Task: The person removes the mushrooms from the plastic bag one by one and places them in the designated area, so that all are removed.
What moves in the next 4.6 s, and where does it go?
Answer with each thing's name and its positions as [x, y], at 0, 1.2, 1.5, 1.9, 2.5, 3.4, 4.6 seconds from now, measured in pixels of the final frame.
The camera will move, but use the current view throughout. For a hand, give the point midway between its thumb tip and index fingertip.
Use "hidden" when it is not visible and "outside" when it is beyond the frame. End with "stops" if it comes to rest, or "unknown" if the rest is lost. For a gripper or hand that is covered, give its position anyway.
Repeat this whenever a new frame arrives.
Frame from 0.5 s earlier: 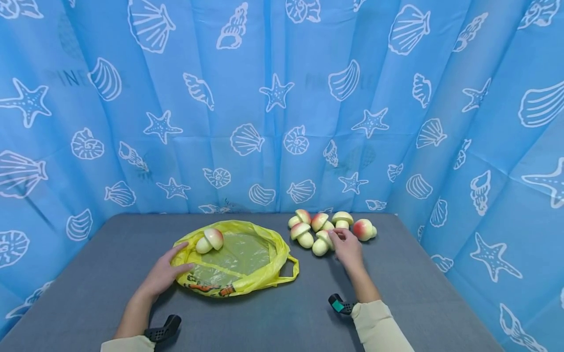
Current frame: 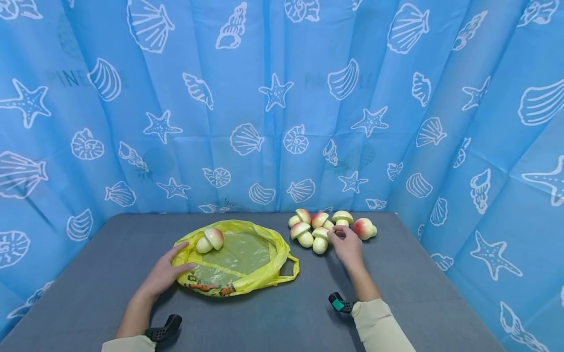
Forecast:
cream mushroom with red-tinted cap: [210, 241] [210, 241] [210, 241] [210, 241] [210, 241] [206, 247] [214, 264]
right hand: [337, 230] [289, 208] [275, 208] [262, 211] [234, 226] [209, 246] [207, 265]

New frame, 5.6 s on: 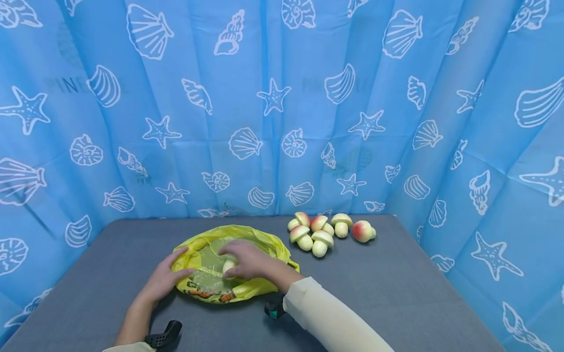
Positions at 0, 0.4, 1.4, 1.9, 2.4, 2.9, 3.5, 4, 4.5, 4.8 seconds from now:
cream mushroom with red-tinted cap: [231, 265] [245, 255] [295, 241] [317, 253] [336, 262] [342, 260] [343, 254] [342, 251] stops
right hand: [226, 265] [241, 253] [292, 237] [315, 249] [333, 258] [341, 256] [342, 250] [343, 246] [345, 245] [346, 243]

